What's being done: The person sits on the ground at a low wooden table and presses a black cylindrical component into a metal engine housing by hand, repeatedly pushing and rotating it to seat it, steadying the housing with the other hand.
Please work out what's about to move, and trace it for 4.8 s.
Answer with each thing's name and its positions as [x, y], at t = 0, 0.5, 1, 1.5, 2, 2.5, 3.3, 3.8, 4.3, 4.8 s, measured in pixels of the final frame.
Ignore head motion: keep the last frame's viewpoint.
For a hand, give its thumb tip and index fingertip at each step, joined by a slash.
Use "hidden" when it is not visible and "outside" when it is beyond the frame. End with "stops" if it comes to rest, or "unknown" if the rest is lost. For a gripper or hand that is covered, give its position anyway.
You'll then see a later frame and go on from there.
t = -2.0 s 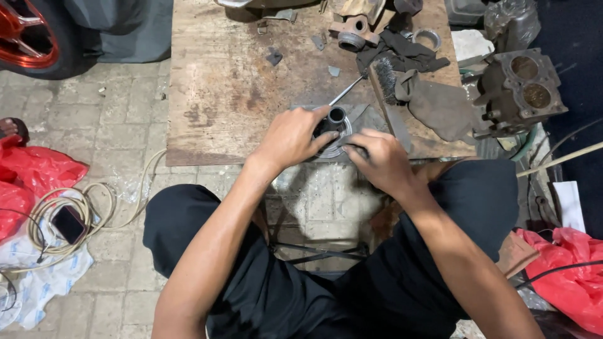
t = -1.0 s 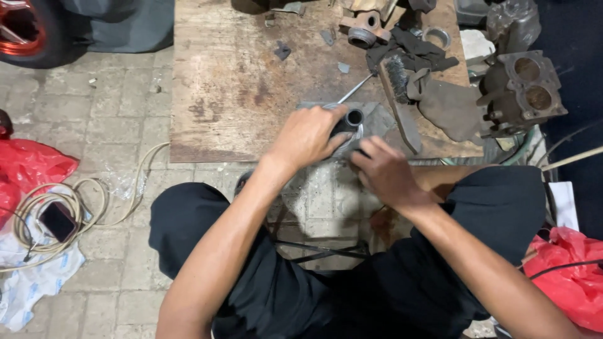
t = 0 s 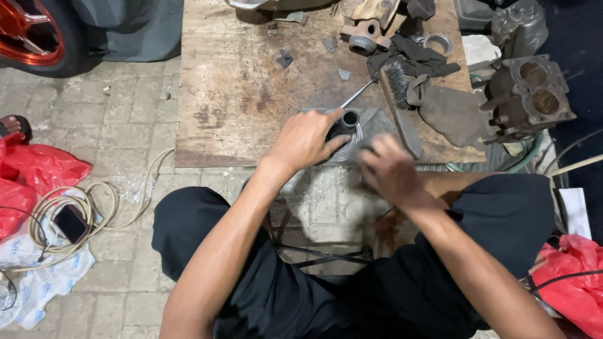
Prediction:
small piece of dark grey sandpaper: [366, 153] [365, 153] [365, 152] [354, 165] [364, 157] [363, 168] [354, 171] [355, 171] [389, 135] [385, 123]
right hand: [360, 165]/[364, 162] [359, 161]/[361, 158] [356, 157]/[358, 153] [349, 166]/[349, 155] [357, 154]/[360, 148] [353, 161]/[356, 155] [345, 167]/[348, 159] [342, 167]/[352, 166] [390, 126]/[386, 117] [393, 125]/[379, 124]

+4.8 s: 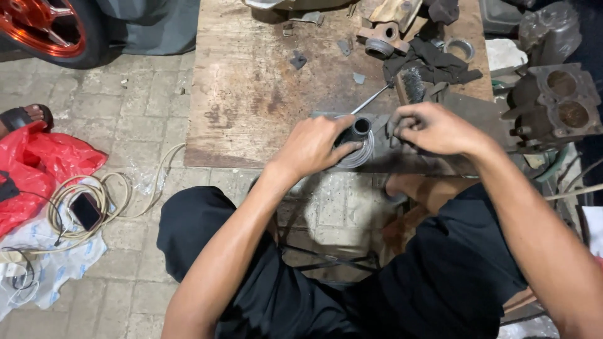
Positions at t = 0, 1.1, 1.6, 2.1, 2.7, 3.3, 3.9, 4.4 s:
small piece of dark grey sandpaper: [396, 130] [376, 139] [372, 137] stops
right hand: [405, 132]/[390, 131] [367, 153]/[373, 148] [365, 149]/[371, 146] [371, 150]/[368, 142] [368, 153]/[363, 136] [372, 152]/[368, 135] [361, 156]/[373, 142] [366, 156]/[377, 142]

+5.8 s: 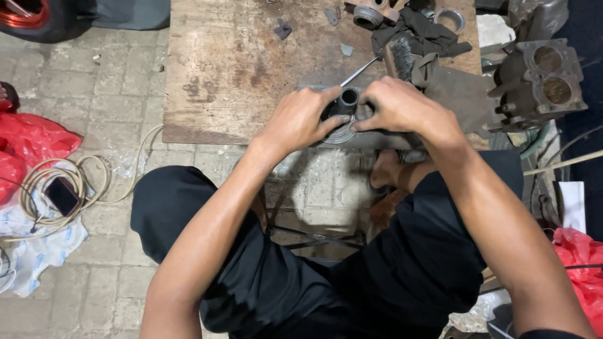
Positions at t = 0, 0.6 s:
right hand: [358, 132]/[373, 118] [350, 135]/[356, 119]

